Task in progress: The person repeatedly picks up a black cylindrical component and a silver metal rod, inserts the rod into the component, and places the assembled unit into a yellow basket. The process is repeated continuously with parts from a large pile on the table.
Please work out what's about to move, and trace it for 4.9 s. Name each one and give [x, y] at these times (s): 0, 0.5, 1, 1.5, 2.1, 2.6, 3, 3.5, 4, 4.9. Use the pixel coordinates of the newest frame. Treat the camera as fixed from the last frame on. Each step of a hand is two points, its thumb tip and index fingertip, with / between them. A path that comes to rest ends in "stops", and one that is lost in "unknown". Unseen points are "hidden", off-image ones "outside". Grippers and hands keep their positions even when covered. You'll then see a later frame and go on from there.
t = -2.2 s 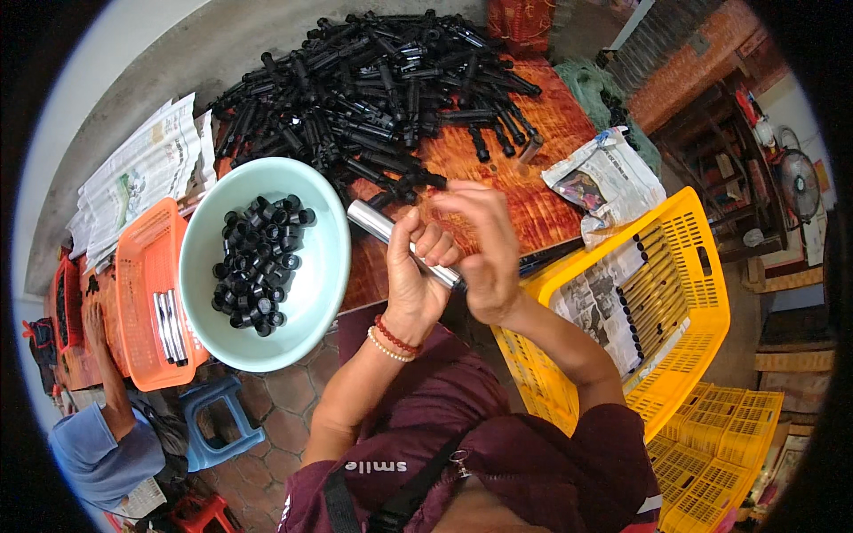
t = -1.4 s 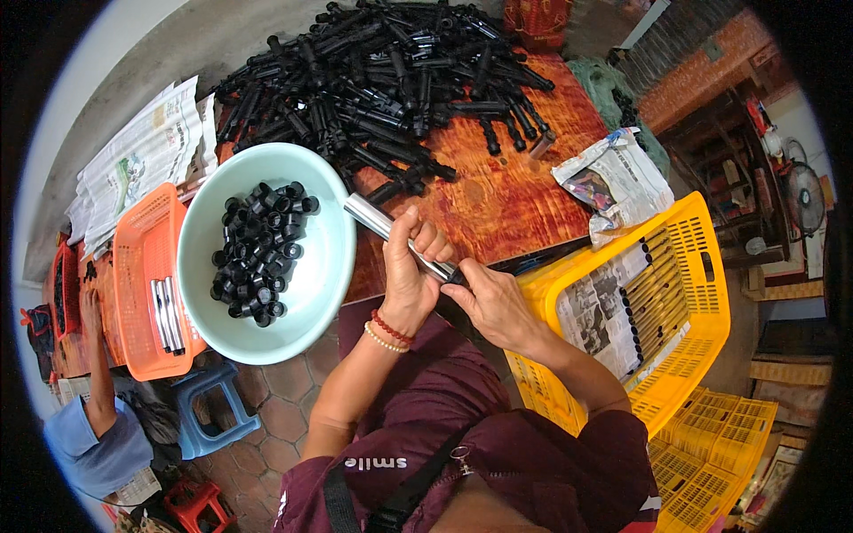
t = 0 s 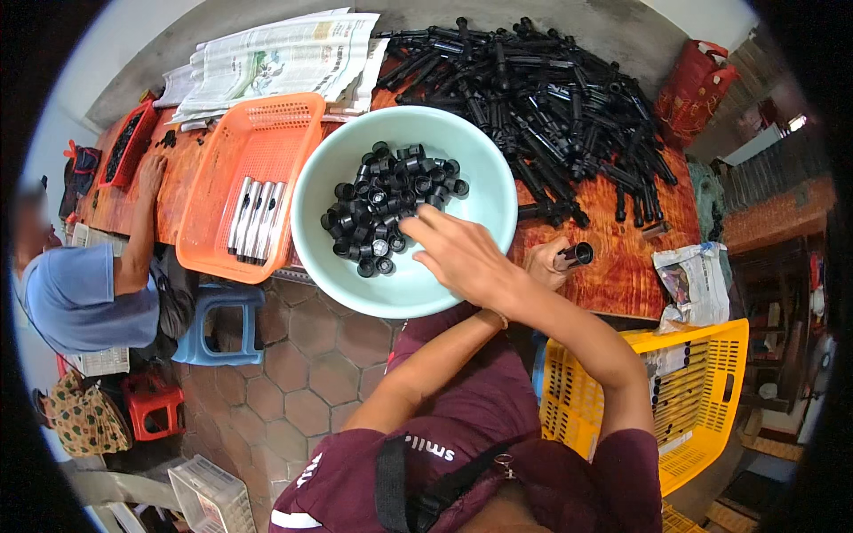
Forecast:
black plastic end cap: hidden [420, 233] [590, 246] [580, 250] [578, 254] [579, 252] [581, 251] [580, 254] [577, 259] [593, 251]
right hand: [424, 252]/[416, 232] [420, 245]/[425, 222] [590, 259]/[594, 231] [582, 269]/[584, 236] [587, 268]/[583, 246] [581, 264]/[590, 247] [577, 258]/[598, 249] [583, 250]/[597, 233] [582, 269]/[581, 250] [598, 265]/[596, 234]

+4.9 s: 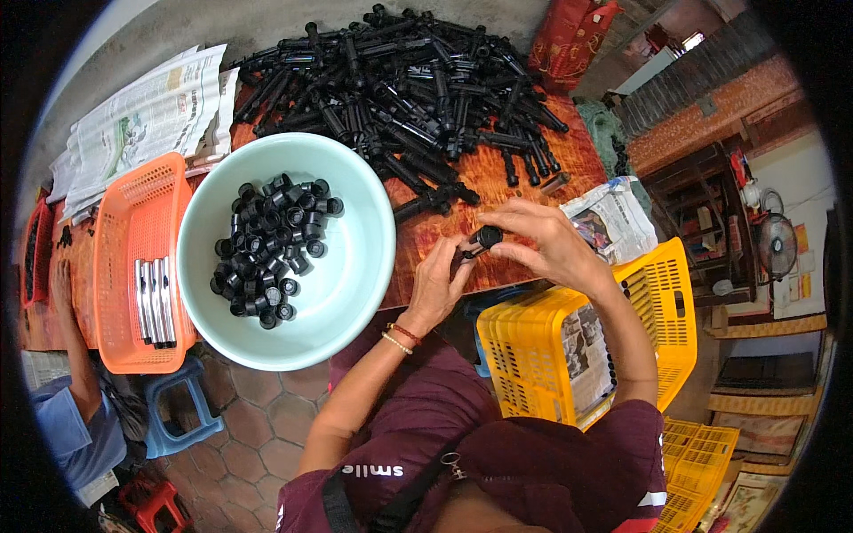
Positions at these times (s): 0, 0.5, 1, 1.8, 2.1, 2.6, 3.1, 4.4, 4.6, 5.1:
left hand: [469, 263]/[464, 239] [472, 265]/[470, 243] [467, 266]/[466, 240] [487, 254]/[486, 226] [488, 249]/[475, 253] [487, 253]/[480, 241] [481, 275]/[473, 239] [489, 250]/[482, 246] [492, 248]/[483, 243] [491, 243]/[485, 238]
right hand: [499, 250]/[488, 217] [505, 260]/[489, 230] [416, 218]/[437, 224] [402, 227]/[430, 234] [437, 172]/[429, 208] [418, 217]/[438, 224] [405, 237]/[440, 238] [420, 200]/[427, 233] [421, 202]/[442, 215] [412, 232]/[440, 238]

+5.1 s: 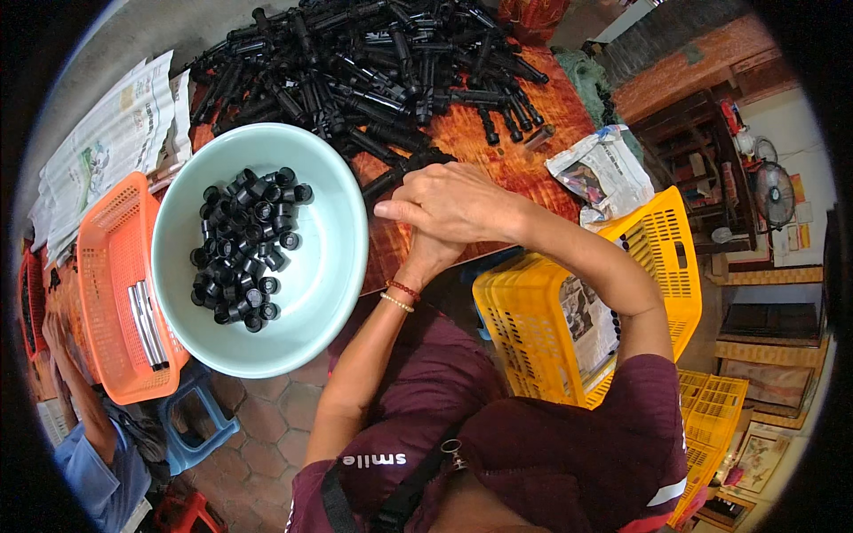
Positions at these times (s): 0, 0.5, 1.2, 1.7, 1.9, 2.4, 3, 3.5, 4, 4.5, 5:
long silver metal tube with black insert: hidden hidden hidden [460, 214] [460, 220] hidden hidden [446, 218] [436, 224] [445, 222] [453, 219]
black plastic end cap: hidden hidden hidden [475, 203] [476, 211] hidden hidden [457, 207] [444, 213] [454, 212] [465, 209]
short metal cylinder tool: [538, 137] [538, 137] [538, 137] [538, 137] [538, 137] [538, 137] [538, 137] [538, 137] [538, 137] [540, 134] [537, 187]
left hand: [474, 210]/[467, 205] [465, 242]/[459, 236] [478, 221]/[472, 217] [472, 215]/[464, 220] [469, 220]/[461, 223] [454, 240]/[453, 234] [466, 224]/[460, 222] [466, 214]/[454, 223] [465, 217]/[447, 232] [468, 219]/[452, 231] [473, 218]/[454, 231]
right hand: [383, 212]/[416, 212] [383, 219]/[414, 214] [391, 206]/[418, 204] [475, 131]/[439, 168] [484, 146]/[453, 165] [375, 259]/[402, 236] [373, 232]/[407, 212] [508, 124]/[480, 128] [552, 160]/[568, 143] [520, 135]/[527, 144] [529, 200]/[529, 188]

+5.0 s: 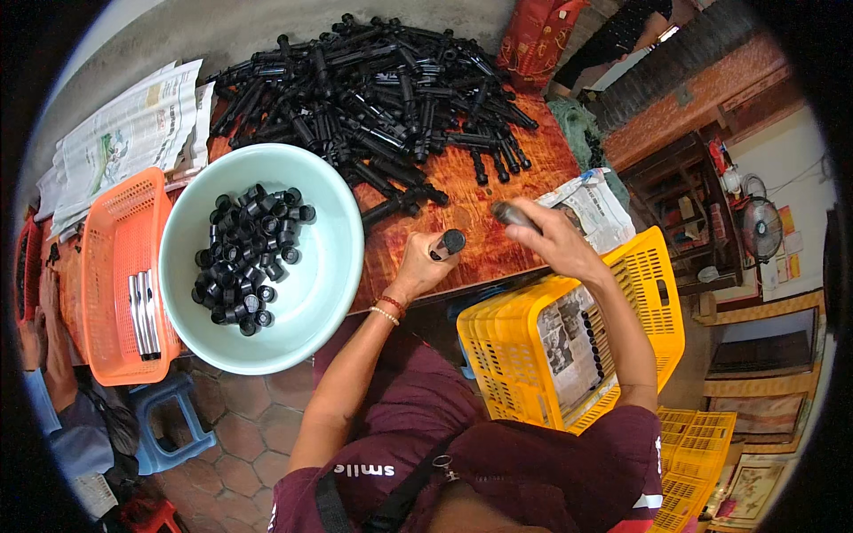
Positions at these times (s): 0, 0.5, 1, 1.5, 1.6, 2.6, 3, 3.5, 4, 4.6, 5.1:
black plastic end cap: [453, 240] [460, 239] [464, 239] [463, 240] [463, 239] [466, 241] stops
short metal cylinder tool: [514, 216] [489, 231] [487, 227] [487, 228] [487, 229] [478, 229] [467, 232] [466, 223] [475, 221] [464, 228] [454, 225]
right hand: [509, 230]/[510, 220] [500, 246]/[495, 215] [502, 240]/[488, 214] [499, 244]/[483, 217] [500, 245]/[484, 216] [505, 244]/[486, 216] [499, 239]/[483, 216] [506, 229]/[473, 209] [509, 227]/[478, 207] [510, 230]/[487, 220] [500, 227]/[477, 216]

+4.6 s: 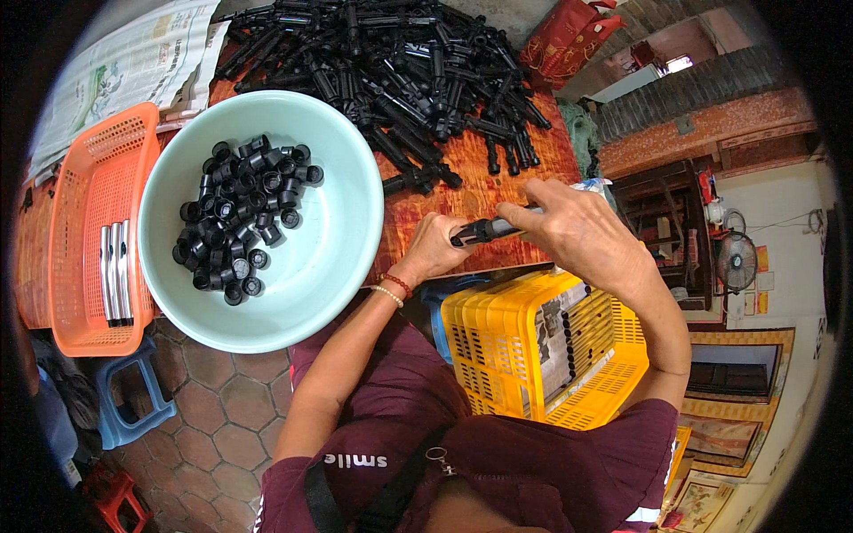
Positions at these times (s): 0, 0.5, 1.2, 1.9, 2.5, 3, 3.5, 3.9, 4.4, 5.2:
black plastic end cap: [482, 229] [481, 226] [482, 226] [484, 229] [485, 231] [488, 238] [479, 226] [473, 229] [472, 232] [464, 223]
short metal cylinder tool: [514, 220] [505, 214] [512, 213] [520, 215] [520, 217] [522, 223] [502, 211] [504, 210] [500, 207] [548, 199]
right hand: [541, 227]/[521, 213] [532, 223]/[511, 207] [528, 222]/[504, 199] [533, 227]/[510, 201] [535, 227]/[512, 203] [547, 229]/[520, 214] [522, 221]/[506, 209] [511, 219]/[507, 211] [504, 226]/[516, 223] [500, 220]/[507, 219]

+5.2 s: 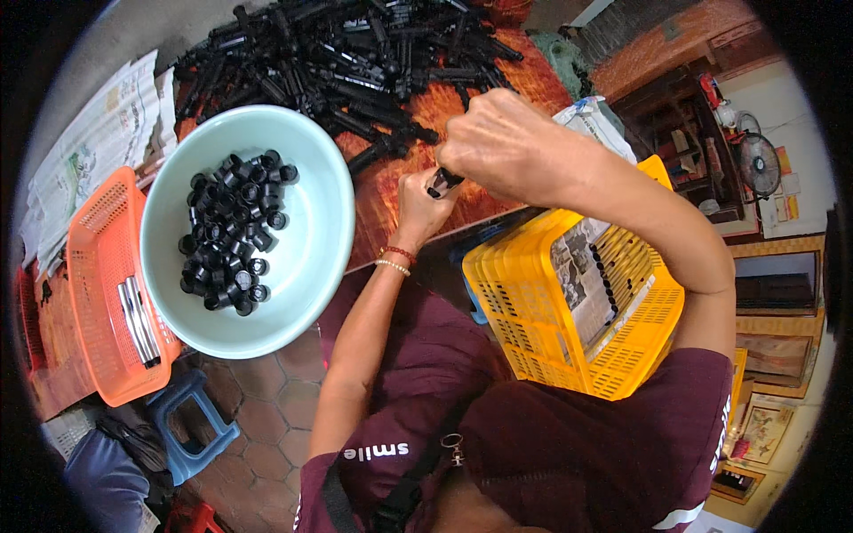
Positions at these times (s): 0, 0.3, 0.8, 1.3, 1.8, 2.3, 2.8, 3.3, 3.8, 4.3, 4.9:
long silver metal tube with black insert: [440, 184] [430, 177] [415, 189] [421, 215] [414, 242] [416, 263] [432, 279] [425, 252] [418, 255] [443, 312] [470, 304]
black plastic end cap: [452, 176] [439, 162] [406, 136] [410, 170] [389, 198] [397, 205] [420, 209] [436, 180] [456, 218] hidden hidden
short metal cylinder tool: [502, 123] [517, 114] [526, 125] [516, 114] [527, 114] stops
left hand: [459, 182]/[445, 188] [451, 174]/[433, 187] [431, 193]/[423, 172] [439, 227]/[432, 203] [415, 261]/[425, 243] [411, 249]/[424, 267] [428, 247]/[441, 277] [411, 238]/[439, 225] [388, 268]/[412, 254] [441, 323]/[444, 317] [463, 322]/[455, 298]
right hand: [469, 161]/[477, 158] [516, 126]/[509, 100] [520, 124]/[523, 133] [508, 121]/[526, 111] [507, 129]/[521, 108] [426, 232]/[415, 188] [433, 228]/[433, 209] [450, 198]/[446, 175] [470, 197]/[458, 175] [459, 316]/[444, 307] [511, 237]/[457, 268]

